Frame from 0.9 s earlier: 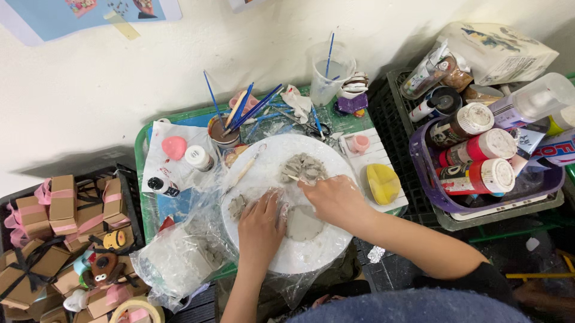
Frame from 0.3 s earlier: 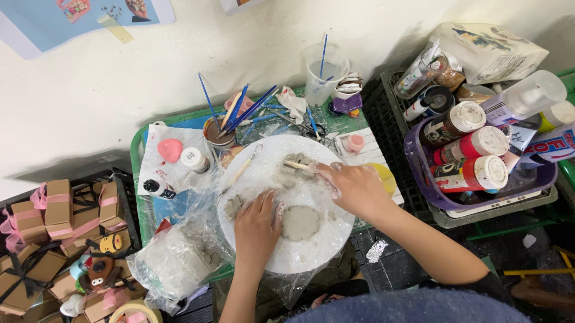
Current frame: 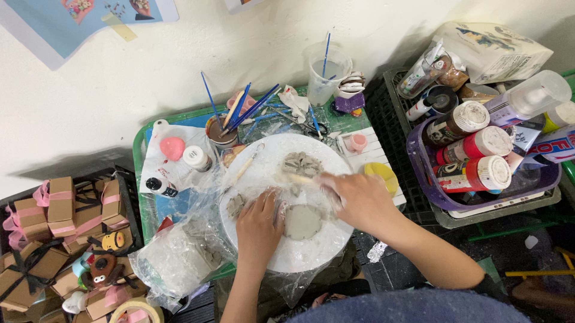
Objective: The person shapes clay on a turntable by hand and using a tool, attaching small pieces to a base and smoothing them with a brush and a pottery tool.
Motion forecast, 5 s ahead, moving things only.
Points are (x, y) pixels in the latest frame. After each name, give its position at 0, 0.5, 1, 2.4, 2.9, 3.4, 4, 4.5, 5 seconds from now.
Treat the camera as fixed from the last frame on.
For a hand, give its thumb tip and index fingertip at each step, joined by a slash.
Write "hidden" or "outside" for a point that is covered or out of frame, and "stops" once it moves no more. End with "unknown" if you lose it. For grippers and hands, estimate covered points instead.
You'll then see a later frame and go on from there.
right hand: (330, 193)/(323, 182) (331, 185)/(323, 172) (346, 199)/(324, 177) (331, 195)/(318, 167) (302, 210)/(307, 176) (329, 189)/(316, 176) (327, 196)/(316, 169) (327, 191)/(313, 169) (336, 196)/(313, 172)

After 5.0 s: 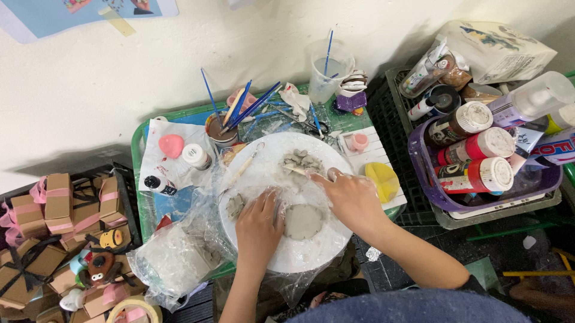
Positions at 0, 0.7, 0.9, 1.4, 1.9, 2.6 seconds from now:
wooden clay modeling tool: (300, 171) (306, 171) (314, 160) (303, 170) (306, 183) (307, 166)
right hand: (336, 195)/(314, 171) (336, 193)/(317, 170) (343, 179)/(329, 159) (335, 189)/(316, 167) (328, 185)/(315, 177) (344, 190)/(322, 164)

